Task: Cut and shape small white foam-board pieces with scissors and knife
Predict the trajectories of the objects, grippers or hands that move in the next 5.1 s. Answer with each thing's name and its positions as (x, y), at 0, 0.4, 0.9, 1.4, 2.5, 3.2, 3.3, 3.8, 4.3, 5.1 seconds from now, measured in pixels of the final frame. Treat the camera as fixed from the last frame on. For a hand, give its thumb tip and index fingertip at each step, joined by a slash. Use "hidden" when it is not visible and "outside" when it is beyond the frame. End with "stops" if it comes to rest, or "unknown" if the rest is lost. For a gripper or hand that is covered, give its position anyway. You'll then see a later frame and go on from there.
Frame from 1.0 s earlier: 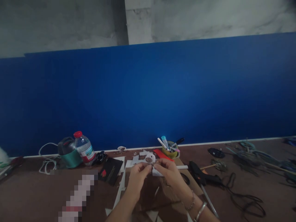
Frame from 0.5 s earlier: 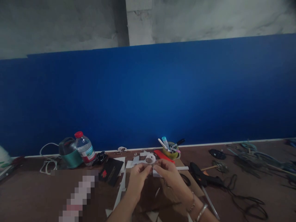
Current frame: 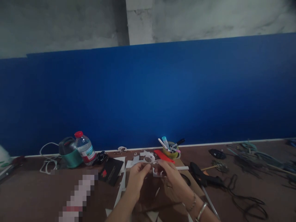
small white foam-board craft piece: (149, 160) (151, 160) (151, 161) (151, 161) (150, 170) (154, 161) (154, 161) (152, 162) (150, 161) (150, 163)
right hand: (156, 162)/(156, 169) (153, 166)/(156, 171) (153, 166)/(155, 170) (152, 167)/(151, 166) (152, 170)/(154, 174) (156, 167)/(155, 159) (155, 166)/(155, 161) (153, 166)/(154, 162) (156, 167)/(154, 167) (158, 166)/(155, 168)

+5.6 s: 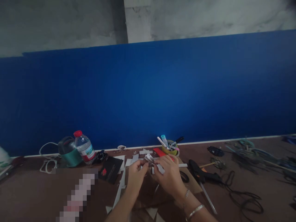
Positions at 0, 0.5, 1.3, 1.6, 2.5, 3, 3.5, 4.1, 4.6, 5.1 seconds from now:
white marker with pink end: (174, 149) (174, 149) (174, 149) (174, 149) (174, 148) (186, 145) (162, 168) (160, 171) (157, 174) (162, 165)
pink marker cap: hidden hidden hidden hidden hidden hidden (159, 167) (156, 173) (154, 173) (156, 178)
left hand: (147, 163)/(148, 166) (149, 164)/(151, 163) (148, 162)/(145, 156) (152, 165)/(149, 165) (151, 164)/(147, 165) (150, 164)/(147, 166) (149, 163)/(146, 165) (149, 163)/(145, 166) (147, 161)/(144, 165) (147, 162)/(145, 163)
right hand: (157, 164)/(154, 165) (158, 156)/(157, 158) (158, 157)/(157, 160) (157, 160)/(155, 162) (177, 150)/(175, 147) (188, 147)/(187, 142) (160, 169)/(159, 173) (158, 174)/(158, 178) (155, 171)/(156, 175) unknown

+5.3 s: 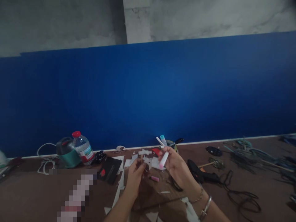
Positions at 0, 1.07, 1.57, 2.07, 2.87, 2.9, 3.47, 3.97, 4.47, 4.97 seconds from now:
white marker with pink end: (164, 160) (172, 171) (171, 169) stops
right hand: (165, 161)/(165, 154) (158, 162)/(159, 166) (159, 161)/(160, 166) unknown

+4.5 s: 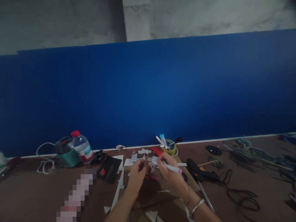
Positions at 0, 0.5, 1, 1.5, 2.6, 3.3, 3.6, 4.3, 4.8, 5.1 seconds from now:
small white foam-board craft piece: (149, 163) (149, 164) (149, 164) (149, 164) (149, 163) (149, 164) (149, 164) (149, 161) (145, 159) (146, 159)
white marker with pink end: (171, 168) (171, 167) (171, 167) (173, 167) (172, 167) (172, 168) (172, 168) (167, 163) (170, 170) (168, 174)
left hand: (150, 165)/(149, 166) (149, 165)/(148, 166) (150, 165)/(148, 166) (149, 164)/(148, 166) (149, 164)/(148, 166) (149, 164)/(148, 165) (149, 165)/(148, 165) (152, 170)/(146, 157) (142, 160)/(142, 163) (144, 160)/(144, 163)
right hand: (159, 161)/(161, 166) (159, 161)/(161, 166) (159, 160)/(161, 166) (160, 160)/(161, 165) (160, 161)/(161, 166) (160, 161)/(161, 166) (160, 161)/(162, 166) (157, 160)/(159, 155) (165, 160)/(161, 156) (159, 165)/(160, 165)

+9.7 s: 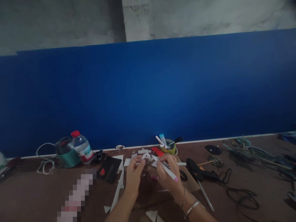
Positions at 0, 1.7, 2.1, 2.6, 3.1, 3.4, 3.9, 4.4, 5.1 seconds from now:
white marker with pink end: (168, 171) (167, 172) (168, 171) (167, 171) (168, 171) (168, 171) (166, 172) (170, 164) (161, 164)
pink marker cap: (155, 178) (155, 178) (155, 178) (155, 178) (155, 178) (155, 178) (155, 178) (155, 178) (152, 164)
right hand: (160, 162)/(160, 165) (159, 162)/(160, 165) (160, 162)/(160, 165) (160, 162)/(160, 164) (160, 162)/(161, 164) (160, 162)/(160, 165) (160, 162)/(160, 165) (162, 156)/(160, 159) (160, 166)/(154, 158)

